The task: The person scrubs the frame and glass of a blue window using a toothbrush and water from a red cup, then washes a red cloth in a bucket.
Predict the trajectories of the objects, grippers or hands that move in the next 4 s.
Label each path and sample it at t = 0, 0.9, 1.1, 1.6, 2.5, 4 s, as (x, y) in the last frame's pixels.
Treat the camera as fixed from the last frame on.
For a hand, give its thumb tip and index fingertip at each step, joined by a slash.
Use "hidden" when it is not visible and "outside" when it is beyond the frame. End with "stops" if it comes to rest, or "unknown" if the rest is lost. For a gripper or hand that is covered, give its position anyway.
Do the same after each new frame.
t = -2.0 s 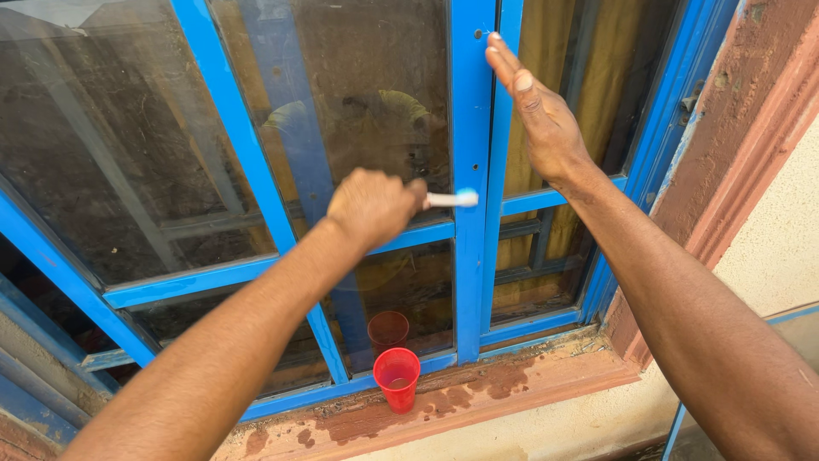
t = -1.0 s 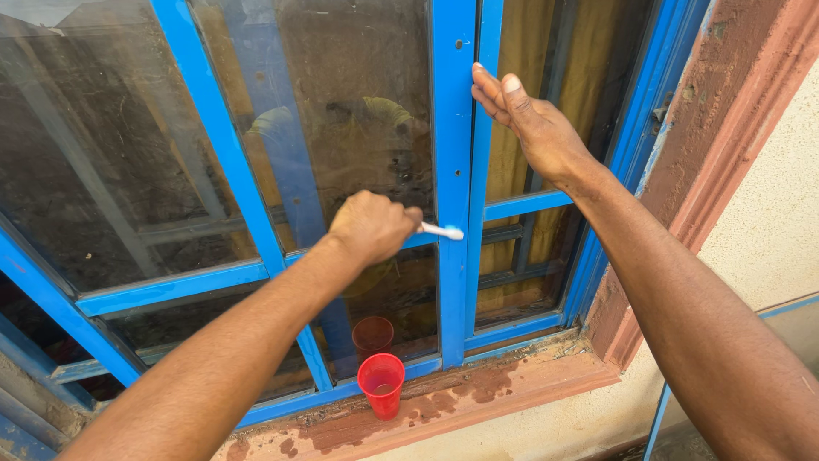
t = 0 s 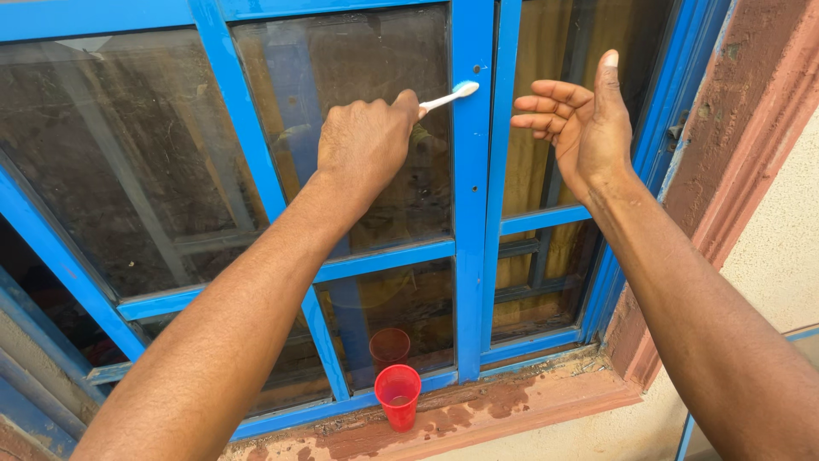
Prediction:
white toothbrush with green bristles: (435, 102) (420, 7) (456, 151) (457, 152) (448, 162) (372, 378)
left hand: (414, 119)/(394, 127) (393, 23)/(374, 25) (437, 157)/(421, 152) (438, 157)/(421, 153) (429, 166)/(413, 166) (365, 388)/(348, 398)
right hand: (619, 62)/(531, 91) (623, 58)/(541, 92) (609, 62)/(529, 95) (604, 63)/(526, 96) (559, 83)/(490, 111) (506, 334)/(444, 340)

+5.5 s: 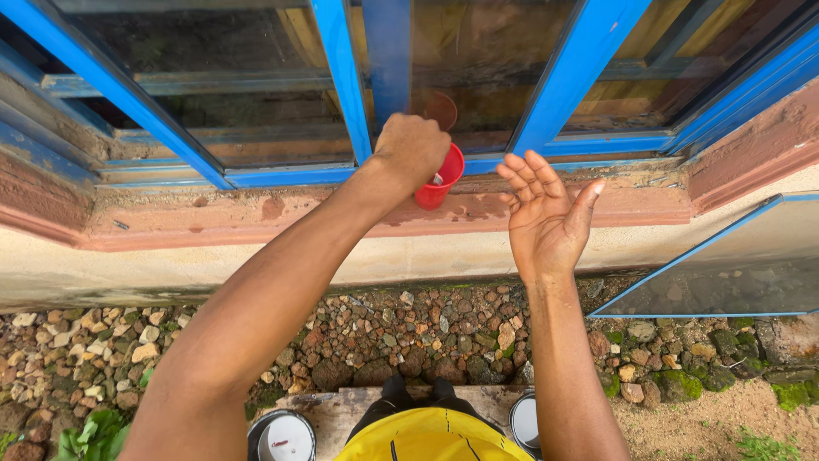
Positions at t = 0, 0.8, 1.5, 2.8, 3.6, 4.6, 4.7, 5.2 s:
white toothbrush with green bristles: (435, 175) outside (572, 44) outside outside outside hidden hidden
left hand: (427, 162)/(424, 162) outside (572, 80)/(559, 81) outside outside outside outside outside
right hand: (606, 187)/(528, 156) (796, 36)/outside outside outside unknown

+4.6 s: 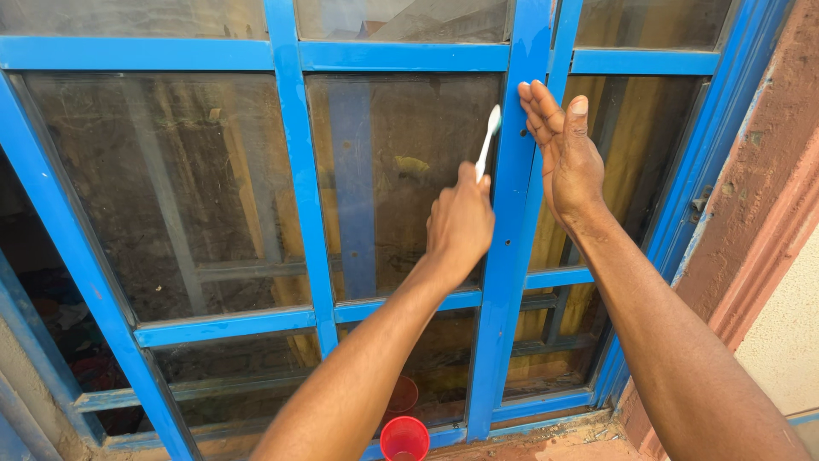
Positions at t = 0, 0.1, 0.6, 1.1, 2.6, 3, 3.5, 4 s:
white toothbrush with green bristles: (485, 149) (487, 128) (485, 129) (465, 295) (413, 237) (441, 230) (431, 341) (411, 423)
left hand: (486, 180)/(476, 191) (490, 164)/(481, 178) (489, 156)/(477, 169) (469, 316)/(461, 326) (414, 247)/(423, 224) (295, 244)/(332, 229) (228, 361)/(284, 337) (339, 438)/(353, 429)
right hand: (584, 103)/(532, 88) (585, 104)/(531, 89) (580, 103)/(527, 92) (564, 98)/(515, 89) (425, 260)/(407, 249) (442, 256)/(425, 254) (449, 360)/(433, 355) (433, 421)/(432, 416)

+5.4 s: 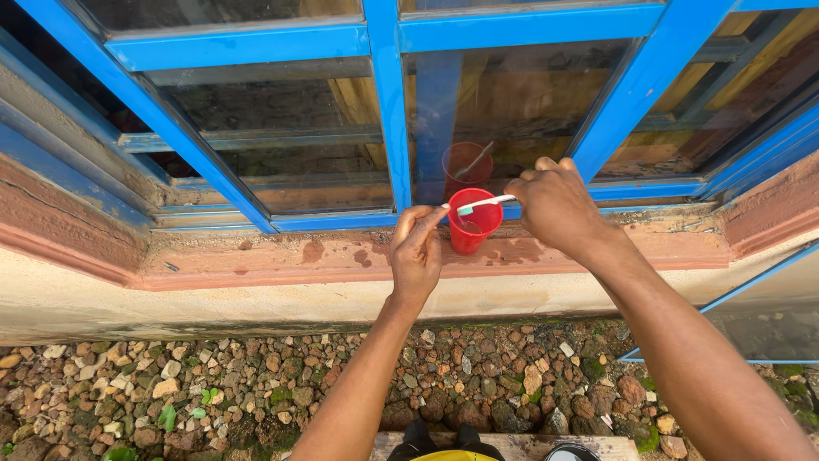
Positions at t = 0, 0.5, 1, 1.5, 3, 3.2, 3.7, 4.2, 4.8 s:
white toothbrush with green bristles: (493, 201) (513, 119) outside outside outside outside outside outside hidden
left hand: (433, 228)/(447, 206) (416, 139)/(429, 106) outside outside outside outside unknown
right hand: (530, 204)/(515, 202) (555, 139)/(535, 127) (474, 6)/outside (439, 67)/outside outside (401, 22)/outside outside outside outside

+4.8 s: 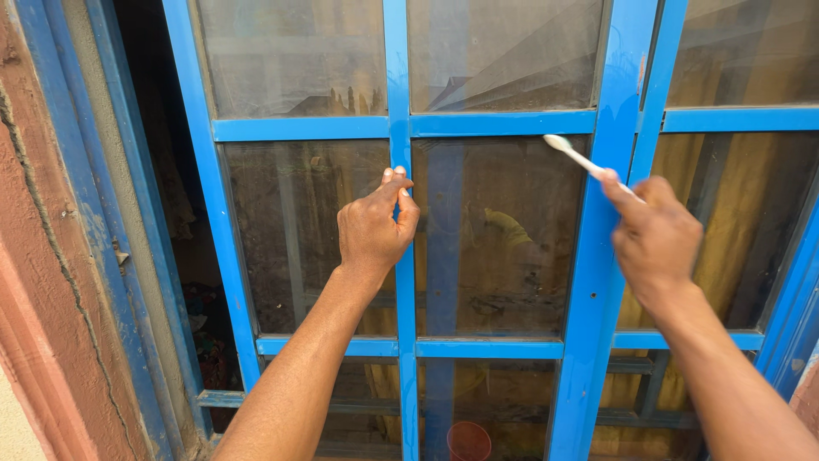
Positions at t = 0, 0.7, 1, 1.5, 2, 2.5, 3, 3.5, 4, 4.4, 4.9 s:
white toothbrush with green bristles: (589, 165) (609, 159) (611, 173) (560, 224) (488, 368) (507, 444) outside outside outside outside outside
left hand: (403, 191)/(407, 183) (406, 188)/(408, 176) (412, 181)/(413, 170) (319, 206)/(385, 189) (198, 403)/(275, 350) (294, 437)/(355, 396) outside outside outside outside outside
right hand: (628, 197)/(604, 175) (638, 204)/(612, 172) (612, 220)/(611, 182) (572, 252)/(549, 229) (518, 401)/(498, 366) outside/(540, 458) outside outside outside outside outside

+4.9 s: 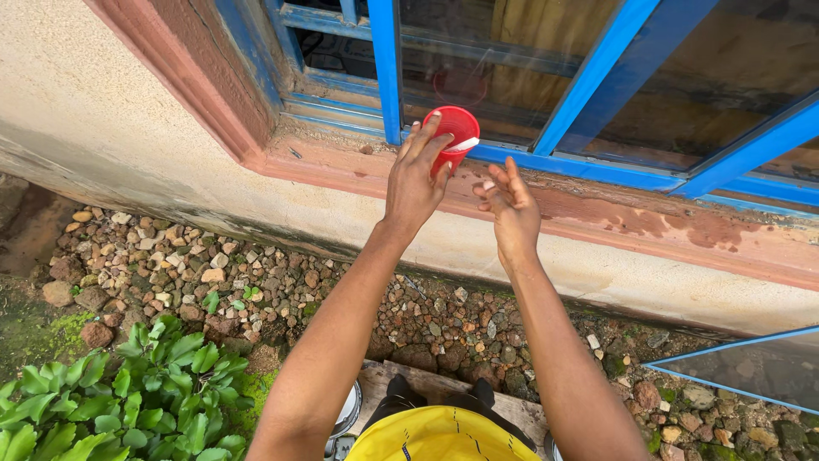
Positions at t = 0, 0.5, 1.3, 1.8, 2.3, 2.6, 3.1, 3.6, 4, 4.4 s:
red plastic cup: (452, 137) (424, 141) hidden hidden hidden hidden hidden hidden hidden hidden
dark red cloth: hidden hidden (345, 346) (345, 346) (337, 360) (332, 369) (333, 384) (340, 383) (337, 382) (331, 389)
left hand: (446, 165)/(447, 138) (294, 250)/(305, 235) (334, 417)/(341, 409) (335, 382)/(330, 374) (336, 390)/(330, 383) (314, 389)/(316, 389) (304, 385)/(311, 379) (322, 383)/(314, 379) (319, 374)/(320, 388) (323, 382)/(316, 391)
right hand: (489, 188)/(509, 157) (445, 235)/(427, 221) (399, 380)/(393, 369) (349, 367)/(326, 359) (350, 358)/(348, 350) (336, 373)/(330, 369) (325, 385)/(325, 384) (335, 396)/(328, 393) (338, 398)/(335, 394) (340, 401)/(335, 397)

